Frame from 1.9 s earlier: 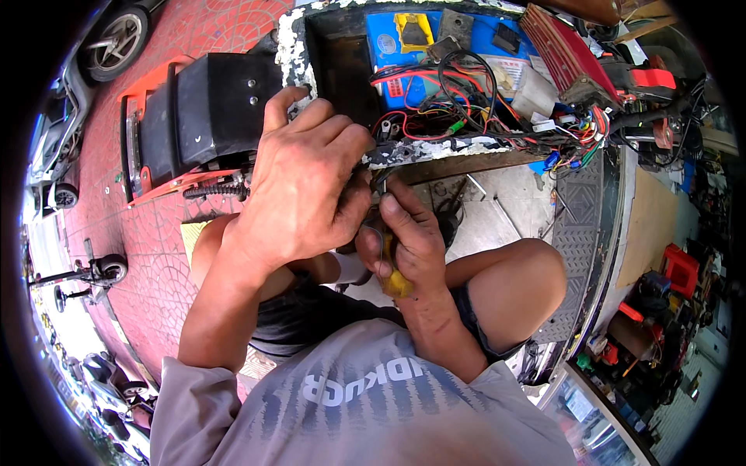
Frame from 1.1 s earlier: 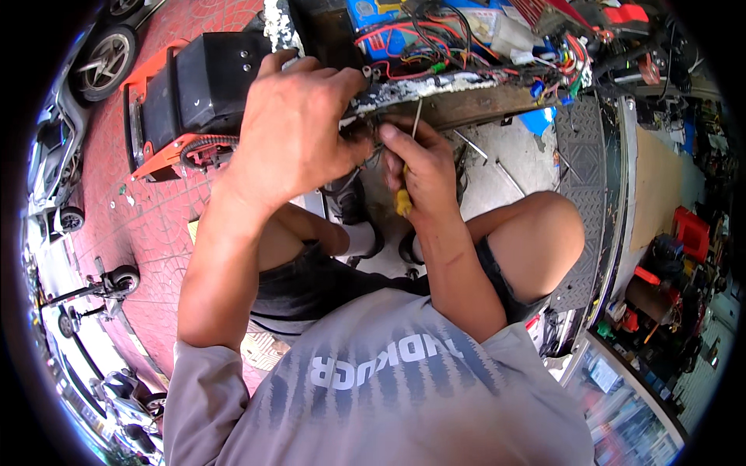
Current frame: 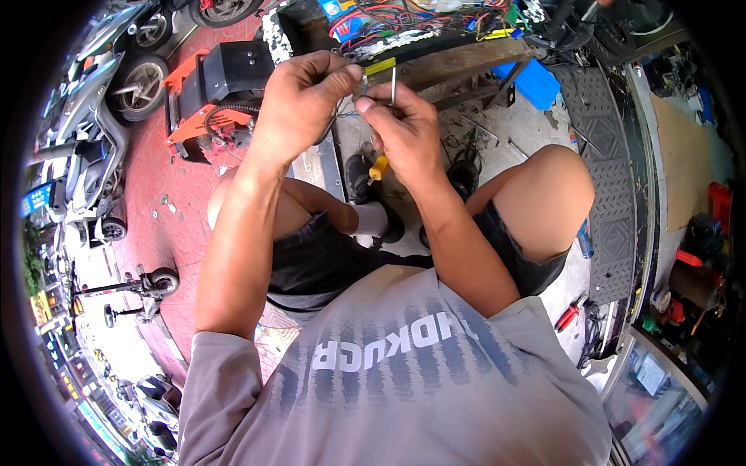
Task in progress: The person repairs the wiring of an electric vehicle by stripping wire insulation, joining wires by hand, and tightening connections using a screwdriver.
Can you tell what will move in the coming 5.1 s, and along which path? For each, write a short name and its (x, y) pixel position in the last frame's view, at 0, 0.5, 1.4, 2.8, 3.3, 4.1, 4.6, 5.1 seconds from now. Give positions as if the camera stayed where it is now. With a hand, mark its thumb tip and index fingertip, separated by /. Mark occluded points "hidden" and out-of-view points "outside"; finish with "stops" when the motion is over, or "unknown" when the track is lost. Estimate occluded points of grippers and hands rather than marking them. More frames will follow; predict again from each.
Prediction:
yellow-handled screwdriver: (386, 128) (392, 107) (383, 121) (375, 107) (358, 106) (371, 106) (369, 105) (395, 103)
black cable with colored wire ends: (333, 116) (344, 106) (339, 122) (343, 122) (331, 125) (343, 121) stops
left hand: (354, 69)/(355, 79) (354, 49)/(361, 56) (322, 89)/(314, 68) (319, 87)/(316, 84) (322, 66)/(334, 54) (330, 61)/(339, 49) (330, 78)/(340, 49) (327, 81)/(339, 50)
right hand: (364, 101)/(363, 103) (367, 67)/(359, 79) (365, 88)/(355, 97) (349, 80)/(351, 80) (344, 78)/(348, 81) (348, 81)/(355, 83) (350, 79)/(357, 81) (394, 74)/(382, 77)

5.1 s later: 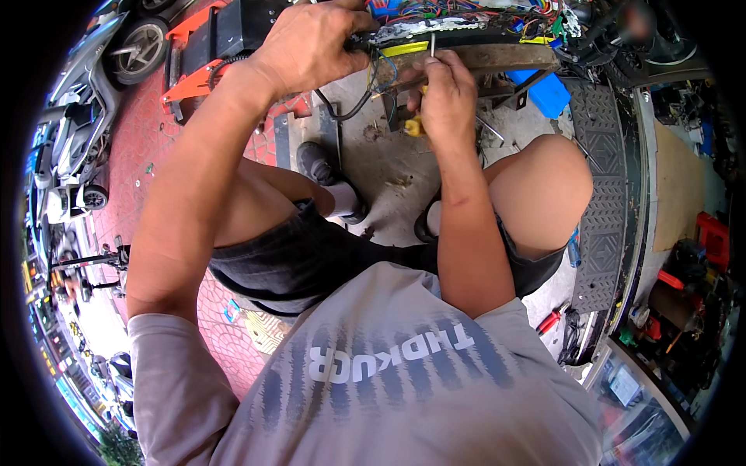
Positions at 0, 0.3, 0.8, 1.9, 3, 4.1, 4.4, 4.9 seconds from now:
yellow-handled screwdriver: (424, 89) (401, 95) (392, 97) (378, 106) (383, 120) (386, 116) (389, 114) (377, 115)
black cable with colored wire ends: (366, 97) (367, 95) (366, 95) (363, 72) hidden (365, 77) (369, 70) (363, 76)
left hand: (358, 53)/(375, 23) (360, 52)/(376, 22) (358, 52)/(368, 24) (359, 74)/(360, 53) (355, 97)/(362, 56) (354, 85)/(366, 50) (355, 87)/(368, 51) (358, 91)/(368, 56)
right hand: (429, 59)/(413, 60) (399, 75)/(396, 61) (387, 72)/(384, 57) (377, 76)/(368, 59) (385, 93)/(369, 105) (385, 78)/(371, 66) (384, 77)/(369, 68) (380, 83)/(365, 77)

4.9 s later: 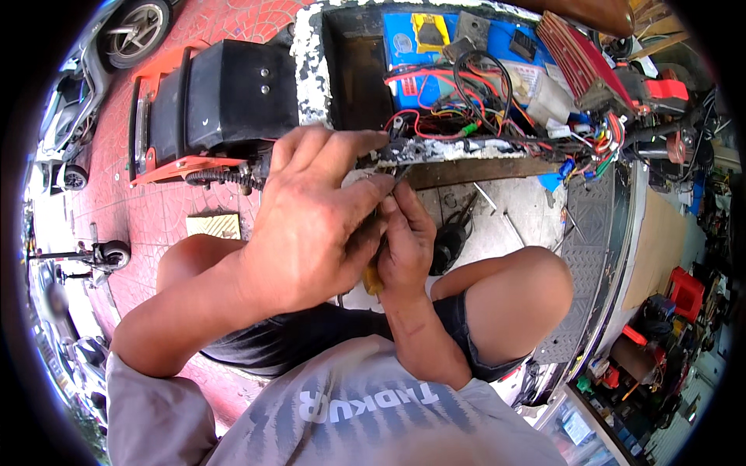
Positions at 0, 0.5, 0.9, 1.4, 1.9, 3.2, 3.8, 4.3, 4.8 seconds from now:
yellow-handled screwdriver: (380, 239) (385, 238) (446, 250) (440, 234) (435, 214) (421, 207) (425, 213) stops
black cable with colored wire ends: (375, 211) (367, 226) (361, 238) (379, 195) (394, 195) (398, 186) (394, 188) (391, 199) (392, 190)
left hand: (365, 226)/(385, 183) (364, 223)/(381, 179) (384, 293)/(396, 282) (359, 177)/(366, 173) (390, 160)/(411, 156) (391, 154)/(411, 150) (390, 154)/(412, 151) (393, 159)/(412, 161) (390, 156)/(412, 166)
right hand: (389, 197)/(373, 183) (392, 194)/(378, 180) (458, 211)/(447, 191) (441, 219)/(433, 186) (435, 187)/(425, 164) (427, 173)/(427, 166) (430, 198)/(421, 170) (436, 188)/(423, 166) (430, 193)/(422, 172)

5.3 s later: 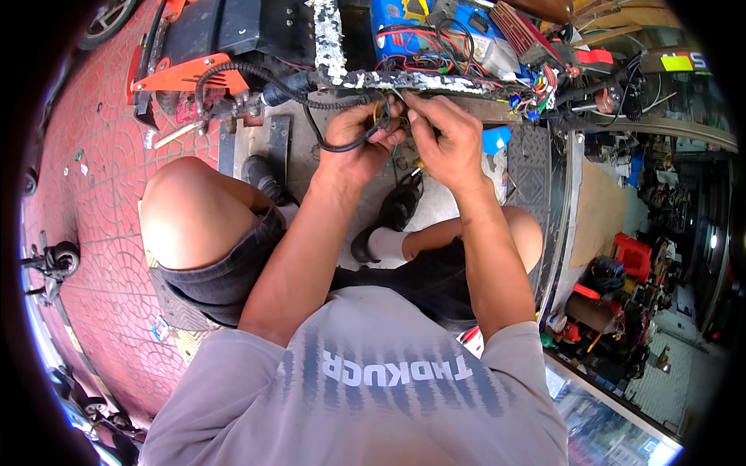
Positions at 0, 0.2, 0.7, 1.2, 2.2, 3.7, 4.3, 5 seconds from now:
yellow-handled screwdriver: (414, 130) (412, 129) (411, 128) (409, 128) (409, 129) (411, 132) (408, 137) (388, 141)
black cable with colored wire ends: (373, 130) (373, 135) (374, 137) (368, 129) (372, 126) hidden hidden (352, 120)
left hand: (374, 98)/(394, 103) (375, 100)/(396, 104) (378, 102)/(397, 109) (375, 100)/(389, 99) (382, 97)/(388, 98) (375, 94)/(380, 96) (372, 98)/(380, 97) (360, 195)/(366, 190)
right hand: (417, 112)/(409, 98) (416, 109)/(408, 95) (413, 113)/(405, 99) (412, 109)/(406, 94) (409, 107)/(404, 93) (414, 108)/(408, 95) (411, 111)/(403, 101) (391, 121)/(380, 112)

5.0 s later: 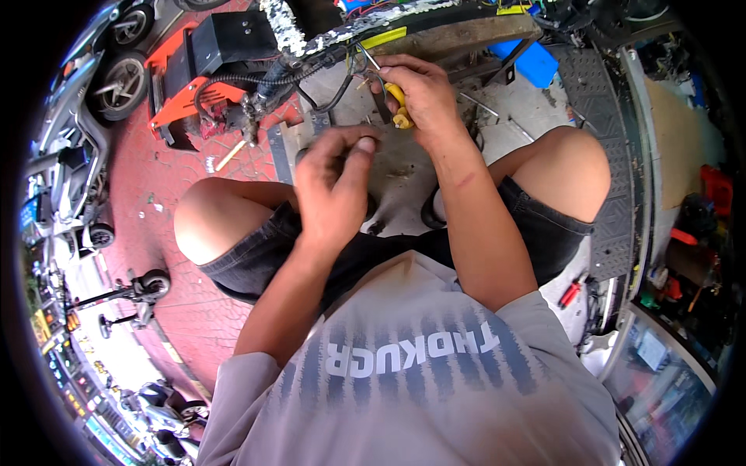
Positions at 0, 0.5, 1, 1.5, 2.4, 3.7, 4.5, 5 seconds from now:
yellow-handled screwdriver: (392, 89) (375, 92) (351, 97) (369, 93) (389, 81) (399, 80) (389, 73) (416, 113)
black cable with colored wire ends: (347, 82) (337, 80) (331, 77) (337, 87) (357, 88) (360, 76) stops
left hand: (365, 144)/(373, 139) (338, 52)/(332, 27) (344, 54)/(331, 30) (321, 31)/(322, 21) (364, 13)/(342, 13) (354, 8)/outside (357, 8)/(346, 3) (357, 12)/(348, 5)
right hand: (384, 68)/(373, 65) (369, 71)/(356, 64) (357, 67)/(345, 59) (368, 74)/(356, 70) (364, 56)/(363, 63) (378, 53)/(373, 55) (375, 60)/(393, 44) (400, 105)/(402, 99)

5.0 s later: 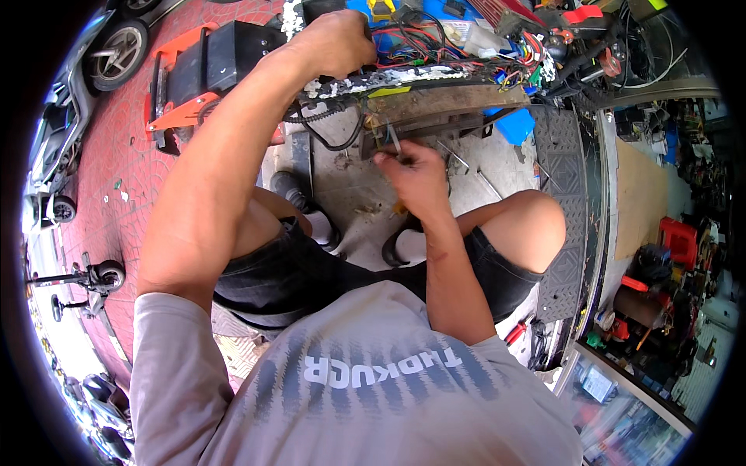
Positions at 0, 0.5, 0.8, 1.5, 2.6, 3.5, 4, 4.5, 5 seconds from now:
yellow-handled screwdriver: (400, 165) (390, 145) (405, 152) (394, 142) (388, 133) (378, 134) (375, 140) stops
left hand: (368, 56)/(359, 45) (369, 52)/(355, 49) (369, 64)/(356, 56) (355, 31)/(353, 24) (368, 41)/(343, 11) (356, 21)/(333, 12) (374, 56)/(346, 47) (369, 30)/(368, 42) (369, 39)/(377, 41)
right hand: (386, 156)/(389, 149) (372, 118)/(367, 109) (383, 125)/(377, 138) (372, 116)/(366, 125) (368, 104)/(365, 105) (363, 104)/(357, 105) (361, 107)/(353, 111) stops

